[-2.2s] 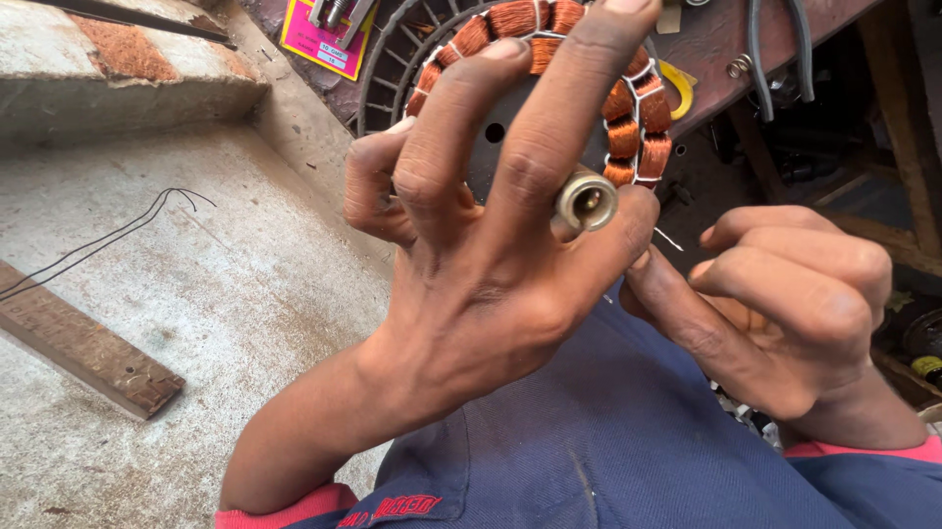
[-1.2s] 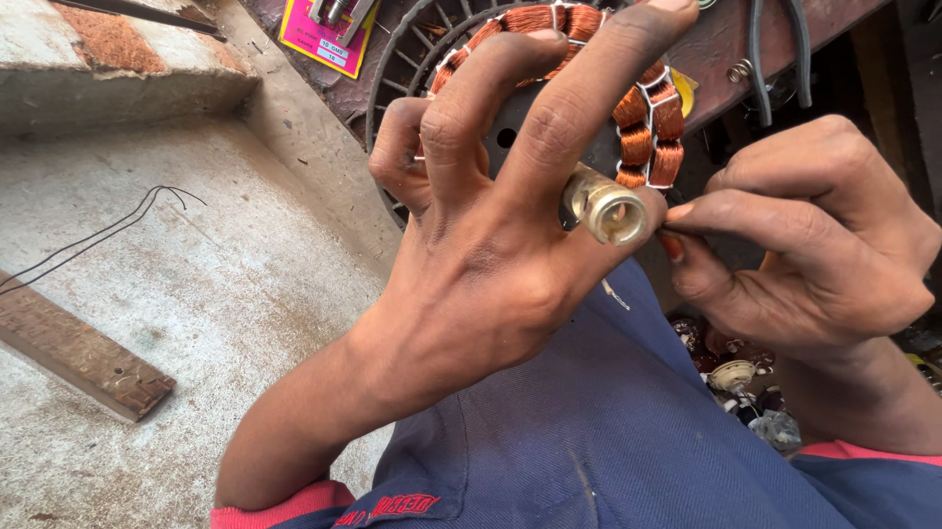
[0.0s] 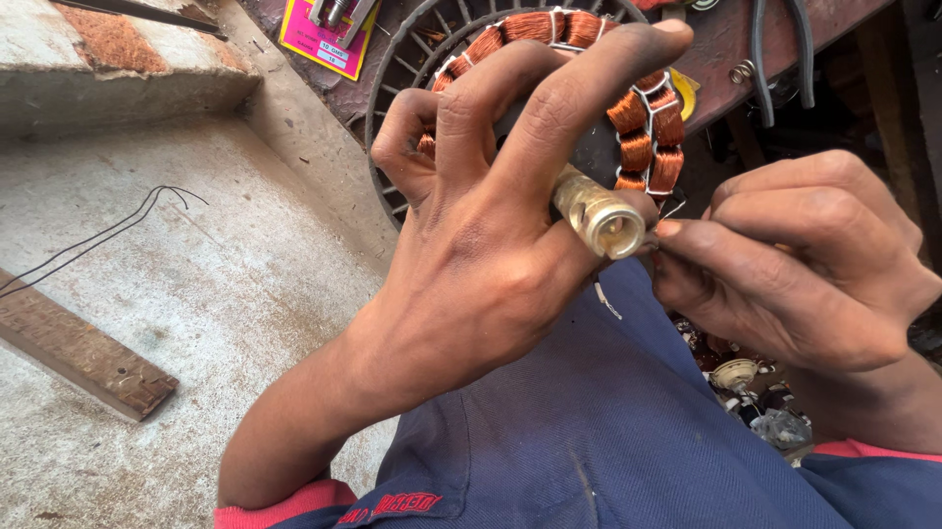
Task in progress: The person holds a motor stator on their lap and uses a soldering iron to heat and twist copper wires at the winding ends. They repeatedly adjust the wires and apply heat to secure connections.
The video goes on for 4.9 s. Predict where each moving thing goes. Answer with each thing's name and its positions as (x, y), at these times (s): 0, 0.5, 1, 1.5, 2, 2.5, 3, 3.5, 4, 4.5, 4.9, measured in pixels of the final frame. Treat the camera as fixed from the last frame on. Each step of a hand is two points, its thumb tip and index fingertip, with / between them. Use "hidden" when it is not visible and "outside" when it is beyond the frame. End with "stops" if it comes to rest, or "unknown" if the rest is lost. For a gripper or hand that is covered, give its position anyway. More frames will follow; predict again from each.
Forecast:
left hand: (638, 238)/(670, 172) (628, 244)/(678, 184) (623, 245)/(666, 192) (635, 243)/(652, 178) (624, 248)/(638, 219) (604, 246)/(643, 219) (616, 261)/(656, 215) (622, 260)/(649, 213) (614, 265)/(644, 217) (615, 266)/(649, 216) (607, 269)/(647, 220)
right hand: (654, 233)/(669, 215) (648, 246)/(674, 221) (629, 247)/(669, 220) (639, 240)/(676, 207) (648, 236)/(676, 201) (672, 225)/(689, 196) (648, 228)/(672, 209) (670, 236)/(661, 230) (686, 237)/(669, 236) (663, 235)/(672, 213) (668, 230)/(674, 221)

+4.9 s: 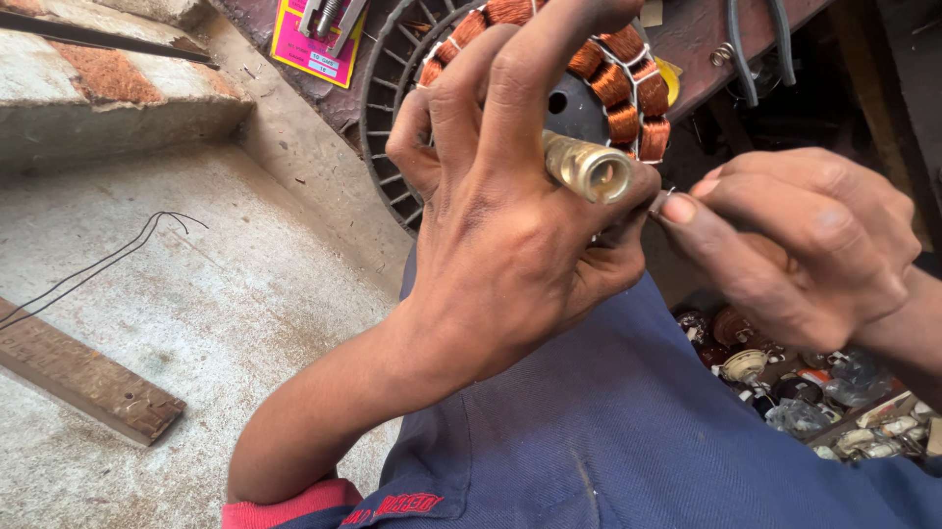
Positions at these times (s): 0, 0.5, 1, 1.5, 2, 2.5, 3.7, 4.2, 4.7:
right hand: (669, 197)/(674, 185) (678, 231)/(679, 203) (692, 209)/(679, 224) (673, 226)/(676, 199) (670, 218)/(668, 198) (662, 208)/(668, 189) (660, 222)/(663, 202) (663, 214)/(666, 196) (659, 208)/(672, 183)

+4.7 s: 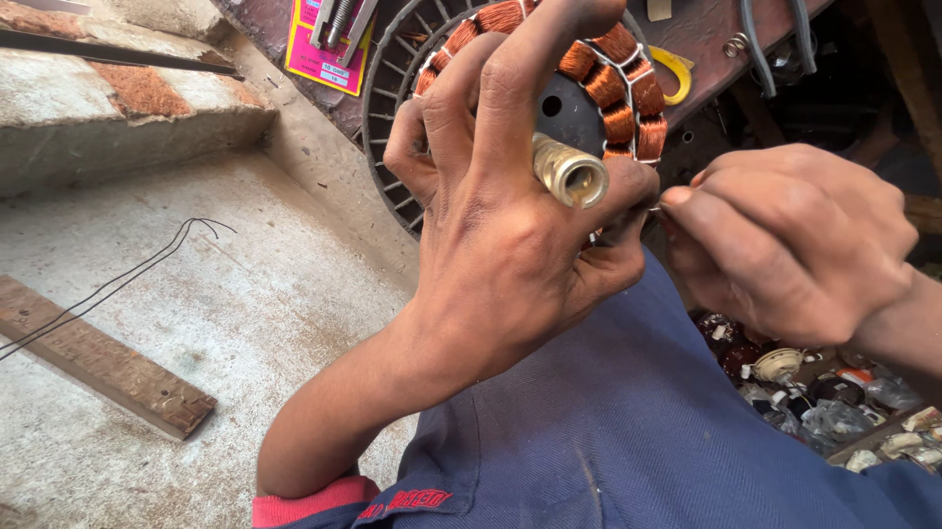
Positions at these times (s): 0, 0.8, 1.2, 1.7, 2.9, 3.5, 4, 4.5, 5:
copper-wound motor stator with shaft: (539, 122) (535, 123) (537, 123) (538, 122) (543, 120) (549, 125) (546, 140) stops
left hand: (626, 226)/(646, 198) (619, 226)/(635, 202) (626, 225)/(643, 194) (625, 230)/(636, 196) (626, 221)/(652, 176) (598, 243)/(580, 212) (538, 280)/(517, 242) (569, 254)/(569, 237) (347, 227)/(303, 214)
right hand: (664, 204)/(675, 178) (668, 216)/(681, 205) (664, 204)/(688, 188) (659, 206)/(667, 174) (663, 194)/(678, 172) (702, 191)/(714, 158) (627, 289)/(653, 252) (646, 269)/(665, 243) (629, 203)/(639, 181)

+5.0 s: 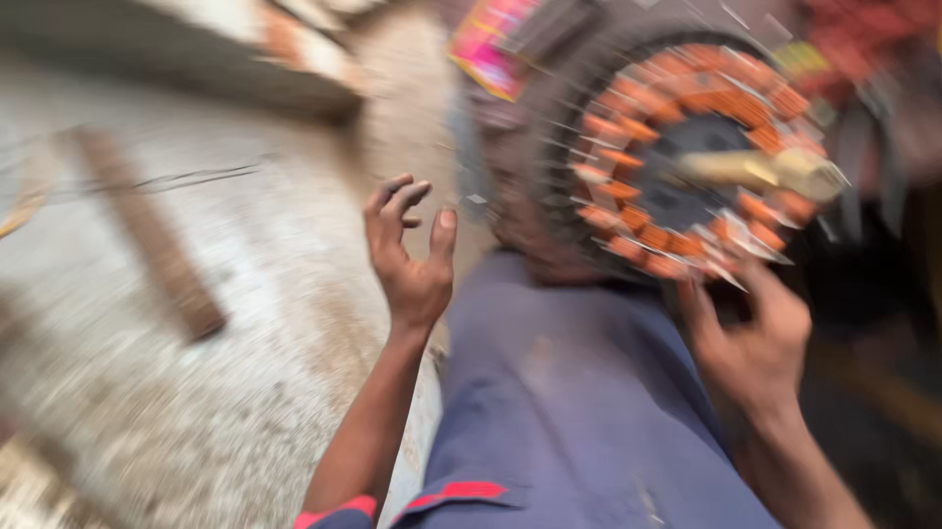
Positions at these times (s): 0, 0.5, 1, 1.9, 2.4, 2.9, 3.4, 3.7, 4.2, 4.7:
thin black lead wire: (155, 181) outside (270, 305) (325, 354) (414, 271) (417, 228) (415, 229) (412, 227) (422, 221) (436, 214)
thin black lead wire: (158, 190) outside (274, 308) (323, 358) (195, 299) (384, 336) (386, 336) (383, 332) (386, 331) (398, 329)
left hand: (437, 206)/(405, 180) (92, 103)/(127, 107) (273, 328)/(256, 315) (583, 424)/(585, 399) (494, 354)/(492, 338) (513, 353)/(501, 348) (525, 341)/(512, 339) (525, 341)/(513, 337) (532, 347)/(513, 343) (559, 363)/(543, 359)
right hand: (690, 280)/(705, 264) (499, 317)/(486, 288) (383, 107)/(372, 129) (593, 397)/(612, 367) (693, 398)/(693, 374) (743, 362)/(740, 341) (732, 358)/(732, 335) (727, 359)/(729, 331) (721, 359)/(723, 333) (720, 355)/(723, 332)

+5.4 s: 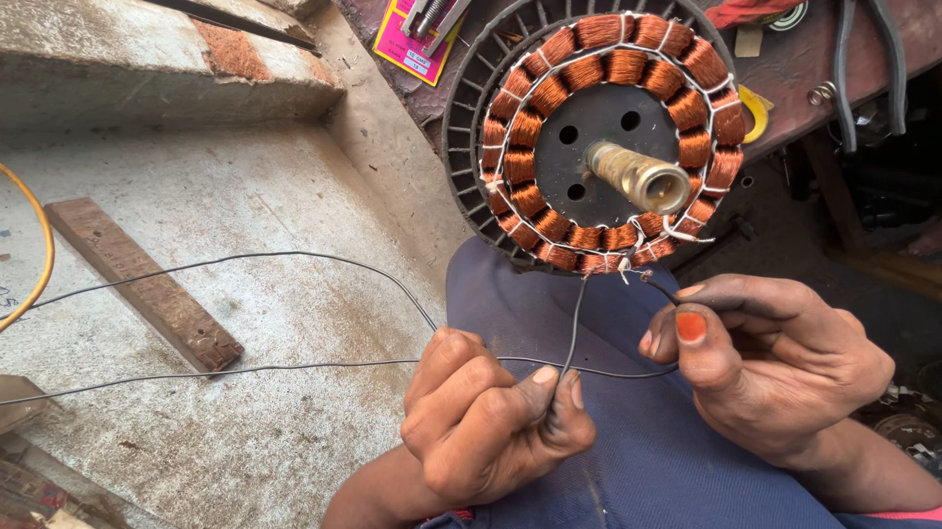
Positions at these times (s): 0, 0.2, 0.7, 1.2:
left hand: (565, 368)/(541, 383) (566, 365)/(540, 381) (559, 359)/(536, 381) (501, 366)/(482, 370)
right hand: (691, 317)/(693, 289) (692, 318)/(694, 290) (681, 342)/(686, 315) (688, 311)/(683, 290)

